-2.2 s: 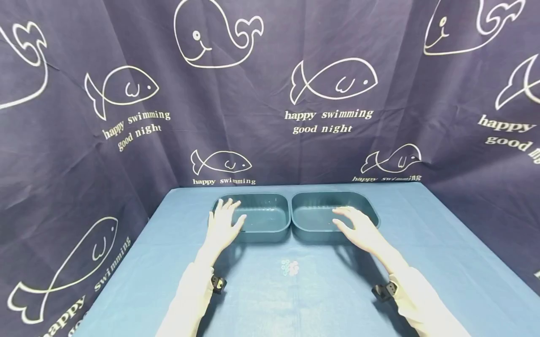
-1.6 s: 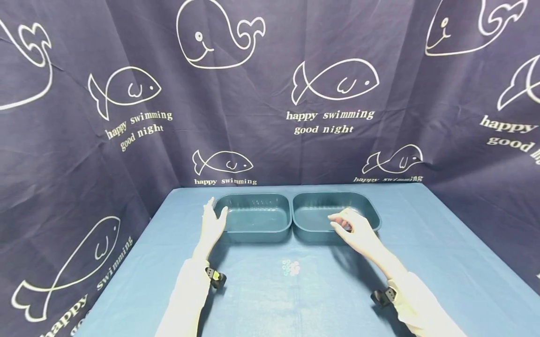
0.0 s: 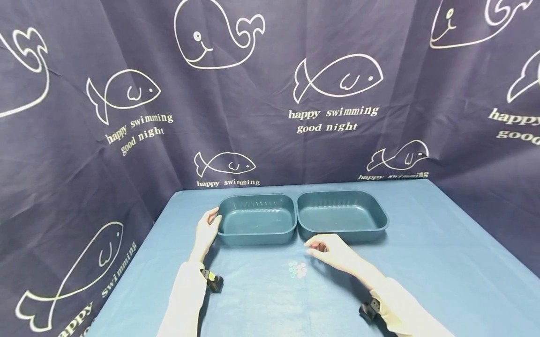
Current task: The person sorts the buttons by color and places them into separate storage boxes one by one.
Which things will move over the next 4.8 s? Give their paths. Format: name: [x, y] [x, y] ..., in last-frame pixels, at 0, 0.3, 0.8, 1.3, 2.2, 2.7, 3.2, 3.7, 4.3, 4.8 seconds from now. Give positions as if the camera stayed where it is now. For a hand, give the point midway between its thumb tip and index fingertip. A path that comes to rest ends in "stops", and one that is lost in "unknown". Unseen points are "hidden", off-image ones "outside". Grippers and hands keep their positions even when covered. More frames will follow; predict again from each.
small pink button: [302, 266] [302, 266] [302, 266] [302, 266] [303, 266] [304, 262] [301, 256] [292, 242] [284, 228] [278, 223]
right hand: [312, 251] [313, 257] [310, 264] [308, 267] [311, 269] [309, 260] [305, 255] [297, 243] [288, 228] [282, 223]

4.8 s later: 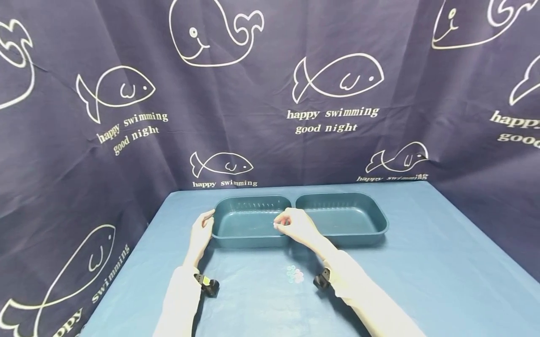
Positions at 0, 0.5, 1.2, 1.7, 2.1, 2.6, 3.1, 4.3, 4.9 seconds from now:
small pink button: [276, 226] [269, 224] [264, 223] [262, 223] [262, 232] stops
right hand: [280, 226] [273, 225] [268, 222] [266, 221] [267, 221] [271, 220] [282, 225] [296, 246] [302, 256]

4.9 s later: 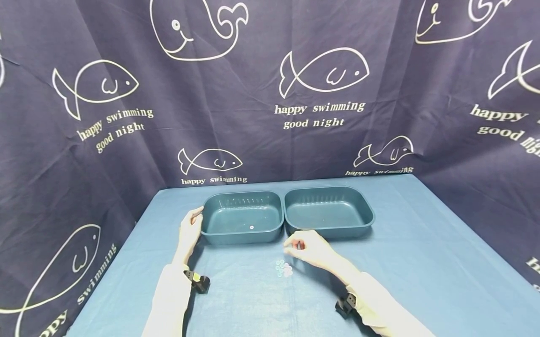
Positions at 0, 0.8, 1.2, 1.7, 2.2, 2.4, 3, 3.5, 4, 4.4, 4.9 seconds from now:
small pink button: [290, 269] [290, 269] [290, 269] [290, 269] [290, 269] [290, 269] [290, 269] [289, 255] [277, 230] [267, 220] [259, 219]
right hand: [290, 251] [296, 263] [298, 268] [294, 272] [296, 273] [296, 273] [296, 273] [293, 256] [281, 230] [271, 219] [263, 219]

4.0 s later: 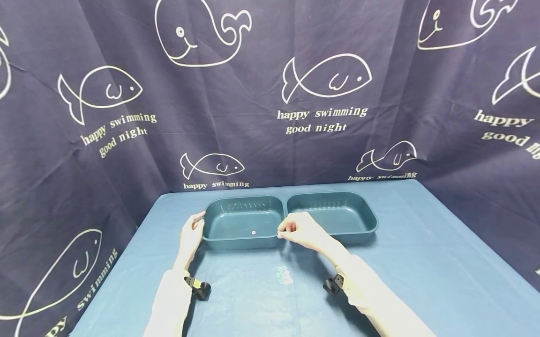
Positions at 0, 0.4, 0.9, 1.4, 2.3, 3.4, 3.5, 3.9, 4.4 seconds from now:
small pink button: [279, 235] [269, 225] [262, 224] [259, 224] [260, 233] stops
right hand: [284, 236] [273, 225] [265, 224] [263, 223] [276, 226] [293, 247] [292, 250] [294, 259] [295, 275]

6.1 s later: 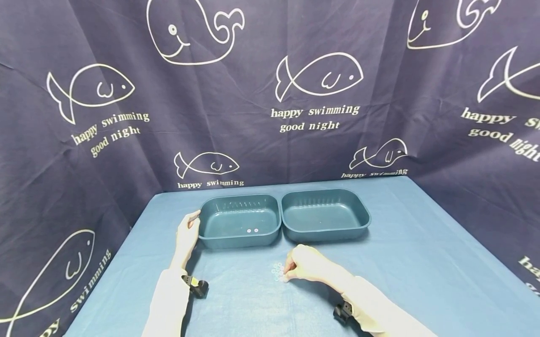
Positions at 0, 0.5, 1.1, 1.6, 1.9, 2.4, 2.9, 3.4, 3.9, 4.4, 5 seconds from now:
small pink button: [285, 277] [285, 277] [285, 276] [284, 266] [282, 256] [273, 241] [266, 228] [261, 220] [260, 218] [258, 215] [257, 214]
right hand: [289, 279] [291, 278] [291, 278] [291, 268] [289, 258] [279, 243] [271, 230] [267, 222] [265, 219] [263, 216] [261, 214]

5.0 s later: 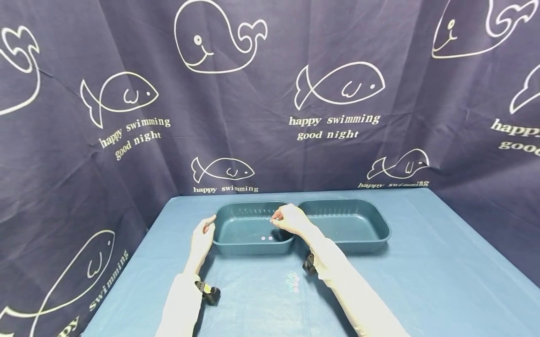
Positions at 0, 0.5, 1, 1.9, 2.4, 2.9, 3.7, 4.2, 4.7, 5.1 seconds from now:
small pink button: [273, 221] [272, 232] stops
right hand: [276, 222] [276, 222] [279, 223] [289, 234] [294, 244] [298, 259] [302, 273] [304, 281] stops

